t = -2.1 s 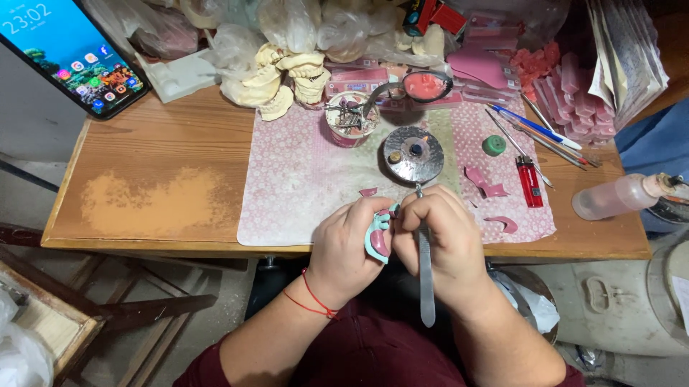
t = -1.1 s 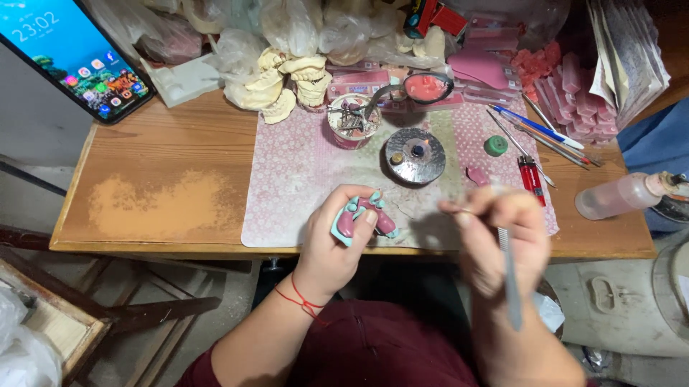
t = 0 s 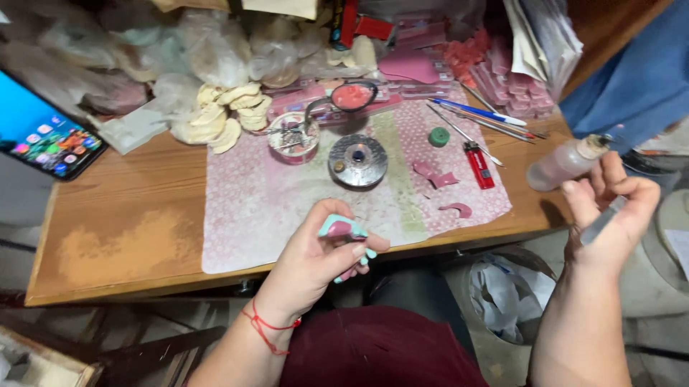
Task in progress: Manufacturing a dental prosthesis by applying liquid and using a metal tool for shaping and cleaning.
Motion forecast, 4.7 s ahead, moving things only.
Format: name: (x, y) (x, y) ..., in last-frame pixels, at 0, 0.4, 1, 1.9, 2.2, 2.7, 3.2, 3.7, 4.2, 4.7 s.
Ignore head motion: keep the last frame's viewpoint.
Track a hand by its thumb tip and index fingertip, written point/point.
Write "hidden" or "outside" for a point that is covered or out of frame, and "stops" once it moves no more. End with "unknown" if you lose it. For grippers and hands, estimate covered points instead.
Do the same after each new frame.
teal dental cast with pink wax: (347, 243) (345, 230) (335, 226) (332, 227) (344, 221) (351, 233) (355, 228) (350, 222) stops
metal scalpel: (605, 218) (569, 209) (417, 273) (417, 277) (515, 237) (584, 202) (447, 256) (414, 279) (400, 285) (397, 286)
plastic squeeze-bottle alcohol torch: (567, 162) (561, 168) (386, 238) (386, 240) (495, 198) (565, 163) (547, 162) stops
left hand: (365, 247)/(351, 225) (351, 229)/(356, 204) (320, 192)/(349, 196) (320, 198)/(341, 204) (341, 221)/(354, 199) (356, 228)/(361, 210) (357, 216)/(360, 201) (353, 216)/(353, 196) (348, 215)/(349, 195) (345, 214)/(346, 195)
right hand: (569, 188)/(618, 189) (537, 177)/(587, 183) (380, 266)/(416, 253) (387, 260)/(420, 261) (477, 222)/(523, 214) (562, 173)/(606, 181) (411, 250)/(414, 232) (379, 251)/(392, 254) (366, 250)/(378, 254) (363, 249)/(374, 252)

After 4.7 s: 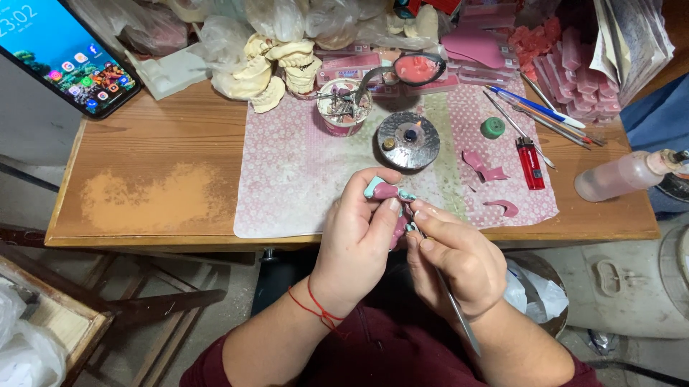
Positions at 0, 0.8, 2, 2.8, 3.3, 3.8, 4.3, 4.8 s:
teal dental cast with pink wax: (394, 207) (392, 201) (394, 225) (392, 197) (387, 195) (386, 194) (388, 199) (386, 202)
metal scalpel: (446, 285) (444, 277) (498, 248) (438, 279) (431, 277) (432, 277) (442, 275) (452, 267)
left hand: (394, 201)/(398, 181) (385, 197)/(394, 177) (400, 219)/(411, 199) (387, 202)/(395, 178) (380, 200)/(385, 177) (380, 199)/(386, 176) (381, 200)/(389, 178) (379, 198)/(386, 182)
right hand: (410, 240)/(425, 246) (407, 227)/(414, 241) (444, 244)/(461, 244) (401, 227)/(412, 242) (397, 226)/(405, 241) (397, 223)/(405, 239) (401, 225)/(409, 240) (407, 236)/(421, 237)

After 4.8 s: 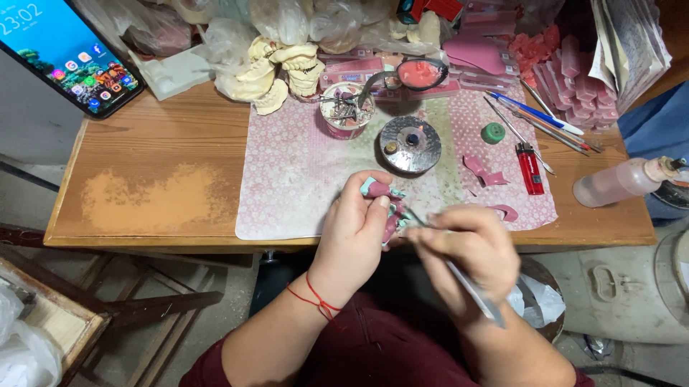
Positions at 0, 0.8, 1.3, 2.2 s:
teal dental cast with pink wax: (388, 204) (386, 197) (385, 197) (377, 221)
metal scalpel: (454, 269) (425, 241) (416, 235) (640, 304)
left hand: (381, 200)/(388, 184) (379, 205)/(386, 182) (378, 206)/(385, 180) (384, 218)/(391, 196)
right hand: (409, 237)/(423, 238) (397, 204)/(418, 232) (397, 204)/(412, 225) (610, 276)/(650, 283)

